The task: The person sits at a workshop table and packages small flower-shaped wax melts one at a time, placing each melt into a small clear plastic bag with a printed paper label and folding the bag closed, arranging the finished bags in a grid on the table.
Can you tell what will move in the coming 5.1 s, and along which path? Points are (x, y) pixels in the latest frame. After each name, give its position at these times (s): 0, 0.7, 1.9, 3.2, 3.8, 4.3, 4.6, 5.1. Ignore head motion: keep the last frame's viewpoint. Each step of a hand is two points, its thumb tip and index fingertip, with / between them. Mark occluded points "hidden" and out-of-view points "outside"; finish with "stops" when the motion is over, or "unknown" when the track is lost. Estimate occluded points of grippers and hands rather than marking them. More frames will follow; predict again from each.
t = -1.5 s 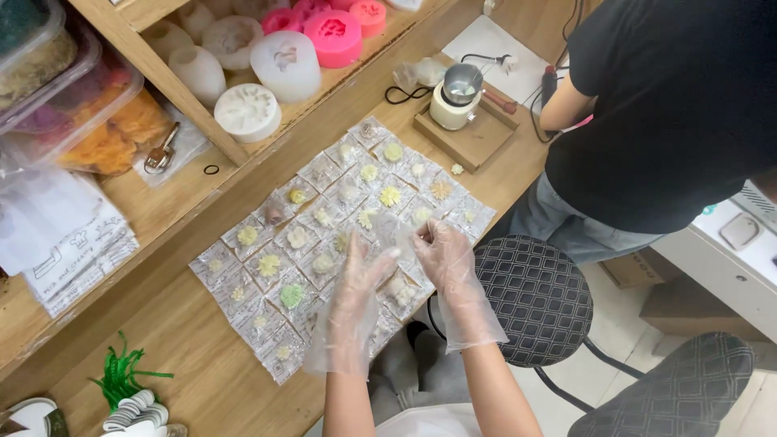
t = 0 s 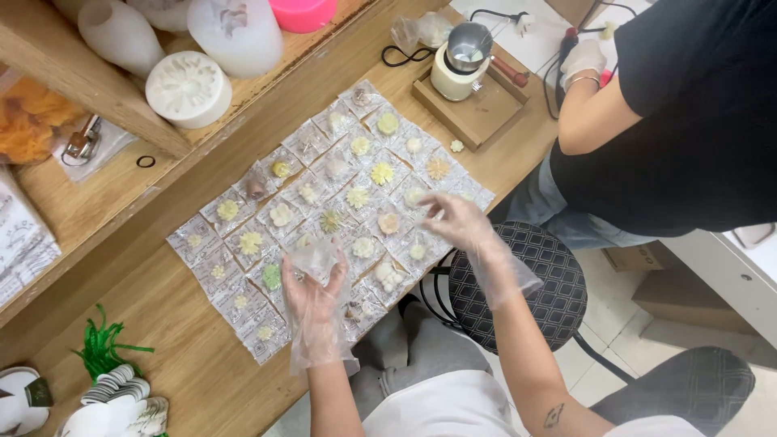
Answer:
small clear plastic bag with printed label: (313, 259) (291, 316) (262, 330) (207, 372) (211, 368) (203, 387) (189, 403) outside
small cream flower-shaped wax melt: (456, 146) hidden (261, 378) hidden (224, 365) (216, 381) (197, 400) outside
left hand: (282, 256)/(312, 237) (257, 327)/(277, 300) (225, 350)/(242, 309) (177, 363)/(201, 316) (165, 376)/(197, 313) (154, 390)/(190, 327) (132, 407)/(173, 345) (195, 429)/(245, 374)
right hand: (421, 225)/(420, 205) (460, 134)/(462, 133) (280, 378)/(262, 359) (226, 432)/(205, 425) (224, 434)/(234, 403) outside/(216, 418) outside outside

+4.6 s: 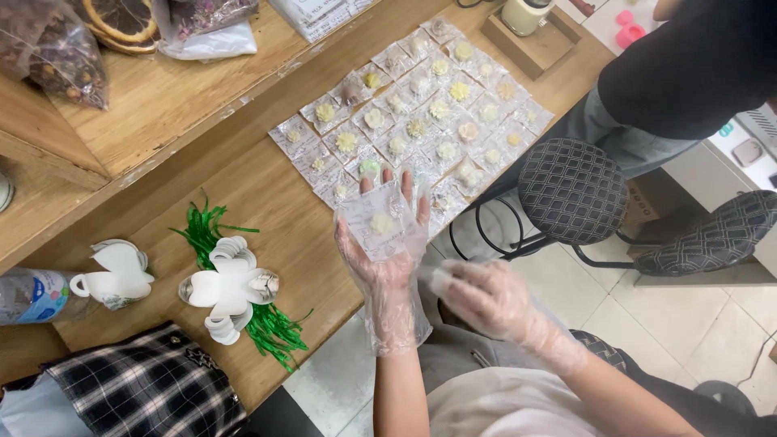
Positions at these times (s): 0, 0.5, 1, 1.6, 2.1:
small clear plastic bag with printed label: (380, 222) (451, 244) (572, 236) (534, 262) (511, 267)
small cream flower-shaped wax melt: (382, 225) (452, 244) hidden hidden hidden
left hand: (337, 216)/(366, 174) (410, 223)/(443, 186) (498, 236)/(522, 206) (511, 251)/(514, 245) (478, 245)/(488, 243)
right hand: (443, 296)/(438, 275) (503, 270)/(475, 237) (582, 253)/(572, 229) (566, 250)/(551, 235) (537, 246)/(528, 242)

